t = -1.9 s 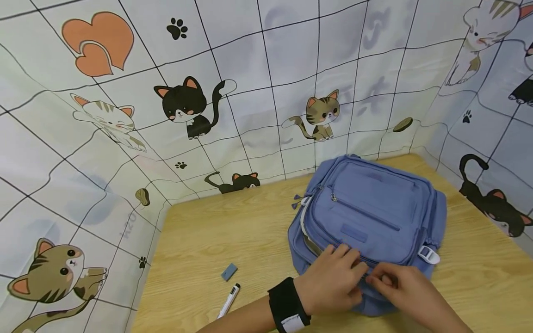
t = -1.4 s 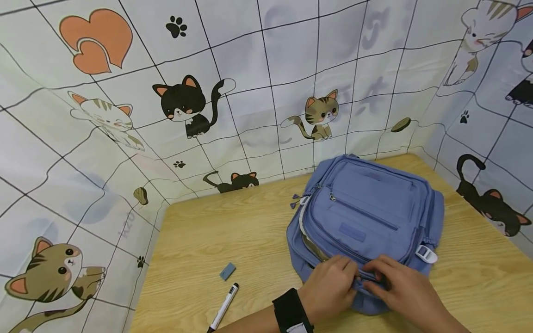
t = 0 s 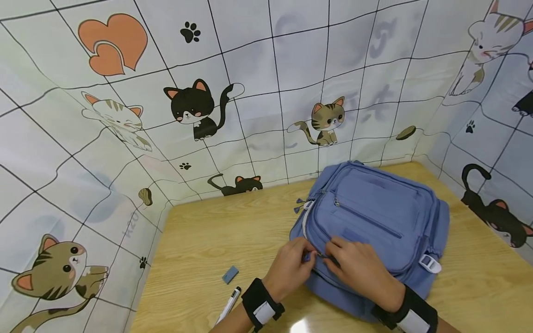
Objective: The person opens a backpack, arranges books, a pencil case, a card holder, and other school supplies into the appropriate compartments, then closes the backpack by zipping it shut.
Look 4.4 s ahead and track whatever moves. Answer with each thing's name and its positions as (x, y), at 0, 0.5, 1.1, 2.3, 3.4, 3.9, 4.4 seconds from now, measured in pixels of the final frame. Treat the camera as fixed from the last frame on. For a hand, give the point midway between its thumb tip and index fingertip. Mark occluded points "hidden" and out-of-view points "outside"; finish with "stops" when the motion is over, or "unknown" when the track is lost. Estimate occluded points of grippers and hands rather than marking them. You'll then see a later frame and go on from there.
left hand: (317, 253) (306, 234) (307, 220) (320, 197) (318, 192) (324, 203) (322, 206)
right hand: (331, 261) (335, 267) (339, 274) (343, 281) (335, 219) (329, 196) (329, 198)

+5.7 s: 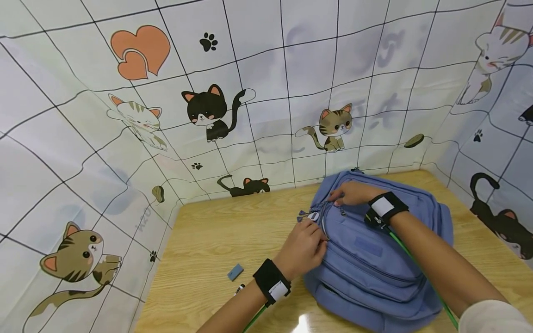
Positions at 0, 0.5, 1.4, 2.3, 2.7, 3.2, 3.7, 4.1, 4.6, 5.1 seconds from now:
left hand: (329, 242) (340, 255) (344, 241) stops
right hand: (335, 202) (336, 203) (348, 255) (377, 274) (396, 284) (422, 288) (437, 284) (443, 271) (445, 257) (442, 253)

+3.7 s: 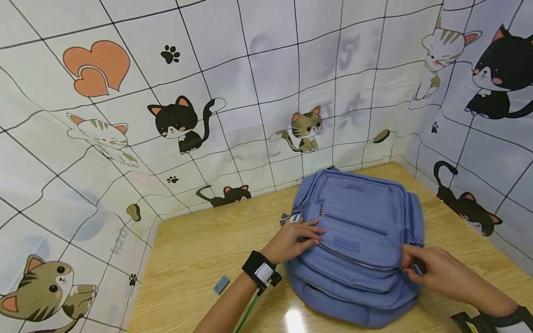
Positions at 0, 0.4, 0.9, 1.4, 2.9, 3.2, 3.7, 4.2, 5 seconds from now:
small blue eraser: (222, 285) (222, 285) (222, 285) (222, 285) (222, 285) (219, 283) (233, 259) (342, 217) (341, 224)
left hand: (322, 242) (323, 242) (323, 242) (322, 241) (226, 272) (229, 284) (246, 260) (348, 224) (318, 228)
right hand: (409, 270) (415, 257) (415, 243) (413, 241) (363, 200) (364, 199) stops

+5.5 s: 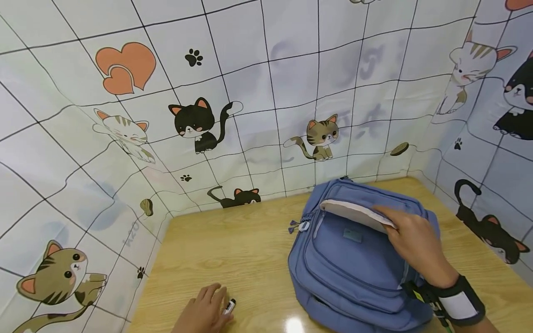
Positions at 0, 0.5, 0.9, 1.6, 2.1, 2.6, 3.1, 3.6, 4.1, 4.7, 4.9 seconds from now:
white marker pen with black cap: (228, 308) (280, 266) (327, 228) (362, 229) hidden hidden hidden hidden hidden hidden hidden
right hand: (382, 215) (384, 217) (386, 212) (385, 213) (365, 269) (428, 246) (424, 251) (426, 274) (417, 298) (390, 303) (383, 302)

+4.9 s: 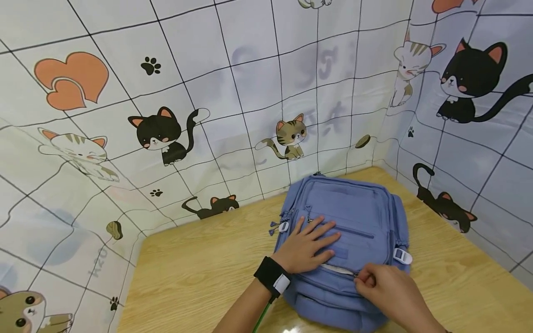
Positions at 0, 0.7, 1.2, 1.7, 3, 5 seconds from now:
right hand: (362, 287) (357, 285) (355, 273) (355, 278) (335, 269) unknown

